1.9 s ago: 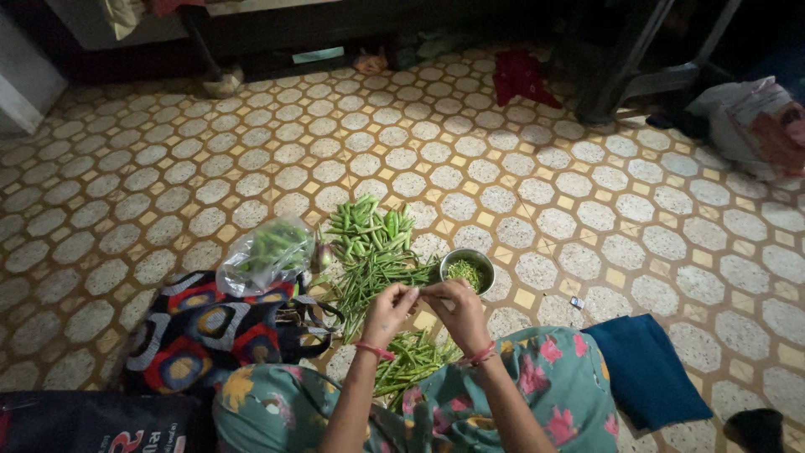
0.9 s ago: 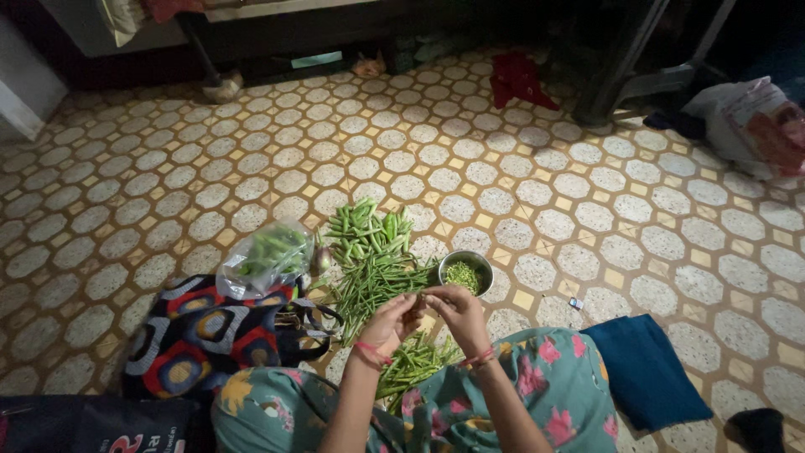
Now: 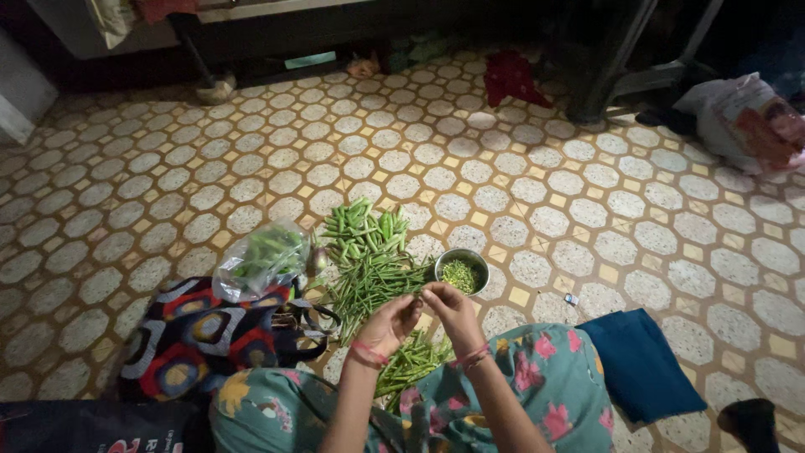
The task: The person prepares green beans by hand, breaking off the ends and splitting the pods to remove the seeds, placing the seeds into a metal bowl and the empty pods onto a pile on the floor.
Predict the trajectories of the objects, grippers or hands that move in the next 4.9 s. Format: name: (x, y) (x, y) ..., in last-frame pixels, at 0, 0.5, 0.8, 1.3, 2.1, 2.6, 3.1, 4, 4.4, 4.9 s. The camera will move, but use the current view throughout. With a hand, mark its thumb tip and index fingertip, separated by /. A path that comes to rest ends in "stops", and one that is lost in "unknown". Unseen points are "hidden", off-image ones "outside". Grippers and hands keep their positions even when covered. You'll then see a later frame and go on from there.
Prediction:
green bean pod: (418, 294) (418, 295) (419, 296) (418, 294) (423, 302) (419, 300) (417, 302) (425, 313) (414, 300) (421, 310)
left hand: (404, 296)/(411, 297) (410, 293)/(414, 298) (411, 293)/(417, 299) (409, 292)/(419, 298) (413, 300)/(419, 300) (403, 297)/(410, 299) (409, 296)/(412, 305) (408, 304)/(414, 307) (406, 300)/(412, 305) (416, 308)/(416, 312)
right hand: (426, 296)/(423, 290) (424, 298)/(427, 292) (425, 296)/(423, 294) (427, 300)/(424, 290) (430, 298)/(424, 298) (428, 300)/(421, 293) (422, 305)/(424, 298) (427, 296)/(420, 294) (424, 304)/(418, 297) (427, 313)/(429, 306)

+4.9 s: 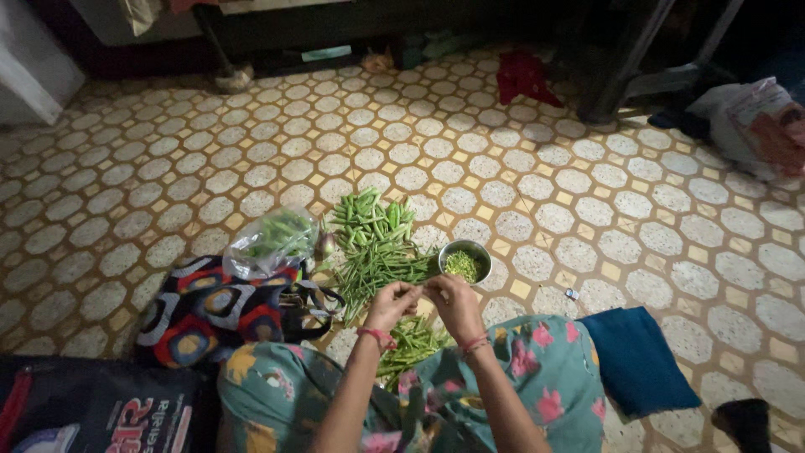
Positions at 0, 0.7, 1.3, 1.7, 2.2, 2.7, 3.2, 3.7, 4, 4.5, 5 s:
left hand: (416, 287)/(416, 292) (414, 291)/(417, 293) (420, 296)/(424, 293) (409, 292)/(412, 290) (420, 293)/(426, 295) (416, 295)/(420, 293) (396, 289)/(414, 281) (413, 295)/(424, 275) (393, 292)/(406, 278) (329, 302)/(352, 301) (93, 391)/(146, 371)
right hand: (427, 289)/(429, 283) (426, 298)/(426, 291) (431, 295)/(431, 293) (434, 301)/(432, 303) (432, 297)/(430, 289) (428, 298)/(430, 293) (440, 299)/(429, 293) (422, 309)/(412, 300) (440, 312)/(433, 310) (490, 237)/(482, 238) (690, 243)/(731, 223)

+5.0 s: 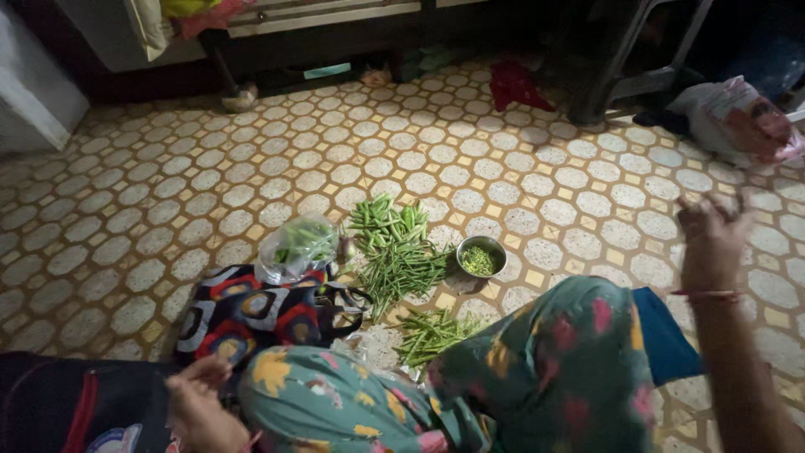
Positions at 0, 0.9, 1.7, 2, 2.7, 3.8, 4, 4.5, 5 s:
dark cloth bag with colorful circles: (263, 313) (263, 313) (263, 313) (263, 313) (290, 306) stops
left hand: (178, 378)/(217, 362) (369, 334)/(364, 332) (377, 351)/(365, 352) (378, 304)/(364, 306) (414, 267)/(396, 265) outside/(385, 389) outside/(389, 388) (412, 338)/(408, 324) (392, 313)/(382, 313)
right hand: (693, 212)/(725, 192) (594, 184)/(603, 143) (461, 247)/(455, 245) (532, 254)/(522, 234) (501, 252)/(499, 246) (437, 343)/(443, 338) (423, 347)/(428, 340) (453, 268)/(457, 264) (497, 273)/(499, 264)

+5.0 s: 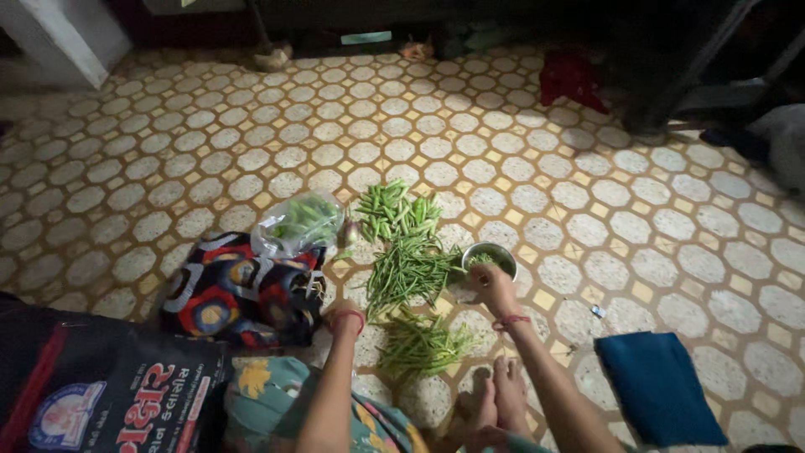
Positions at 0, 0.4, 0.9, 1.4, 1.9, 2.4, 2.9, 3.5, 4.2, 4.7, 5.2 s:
green bean pod: (460, 271) (421, 278) (422, 278) (418, 293) (420, 280) (425, 275) (426, 279) (419, 290) stops
left hand: (358, 302)/(349, 300) (406, 283)/(406, 273) (416, 279)/(415, 278) (414, 313)/(411, 315) (413, 292)/(409, 286) (421, 275)/(418, 270) (422, 279)/(420, 274) (414, 276)/(411, 277) (405, 277)/(409, 270) (416, 283)/(415, 284) (410, 278)/(409, 275)
right hand: (468, 279)/(472, 271) (432, 284)/(435, 278) (427, 280)/(427, 273) (438, 270)/(434, 268) (435, 272)/(432, 269) (430, 277)/(430, 273) (430, 278)/(431, 277) (421, 286)/(423, 287) stops

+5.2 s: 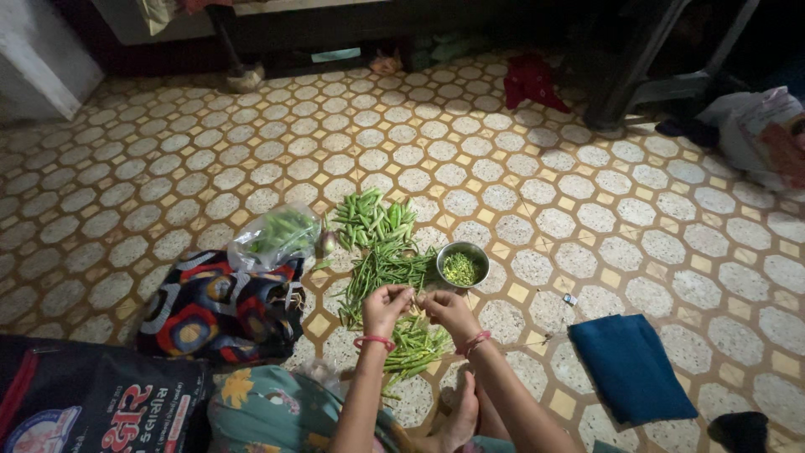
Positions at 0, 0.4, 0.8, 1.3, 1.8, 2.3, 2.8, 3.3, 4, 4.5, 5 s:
green bean pod: (416, 299) (415, 293) (418, 292) (414, 293) (415, 297) (414, 296) (421, 298) (414, 292) (418, 321) hidden hidden
left hand: (409, 291)/(407, 289) (407, 294)/(407, 286) (407, 291)/(411, 297) (410, 293)/(412, 297) (409, 293)/(410, 295) (408, 295)/(409, 298) (412, 301)/(413, 296) (411, 299)/(412, 289) (376, 283)/(405, 277) (357, 281)/(411, 265) (373, 282)/(404, 264)
right hand: (421, 300)/(420, 305) (424, 297)/(423, 302) (424, 296)/(423, 300) (421, 299)/(421, 303) (423, 299)/(422, 305) (420, 301)/(425, 306) (424, 300)/(422, 307) (429, 294)/(426, 297) (423, 318)/(424, 314) (440, 286)/(414, 292) (422, 303)/(415, 312)

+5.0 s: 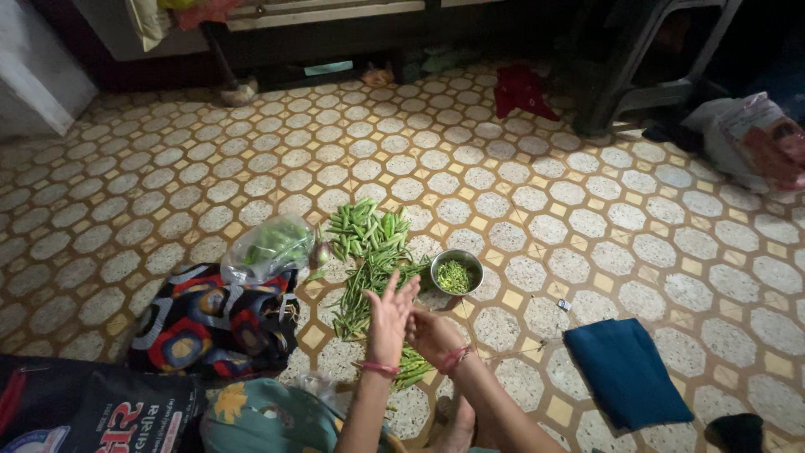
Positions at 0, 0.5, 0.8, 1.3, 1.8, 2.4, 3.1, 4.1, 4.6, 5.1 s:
green bean pod: hidden hidden hidden hidden (441, 284) (427, 293) (376, 286) (419, 287) (419, 291) (405, 297)
left hand: (364, 290)/(395, 271) (344, 286)/(368, 283) (392, 298)/(392, 298) (406, 300)/(407, 300) (438, 286)/(436, 281) (424, 297)/(423, 289) (383, 282)/(383, 278) (415, 292)/(410, 287) (415, 294)/(414, 289) (391, 284)/(390, 280)
right hand: (415, 310)/(408, 319) (456, 290)/(459, 290) (456, 253)/(461, 248) (458, 281)/(458, 278) (452, 286)/(449, 279) (432, 293)/(436, 288) (438, 282)/(442, 277) (424, 288)/(425, 282) (425, 290)/(423, 293) (420, 293)/(419, 300)

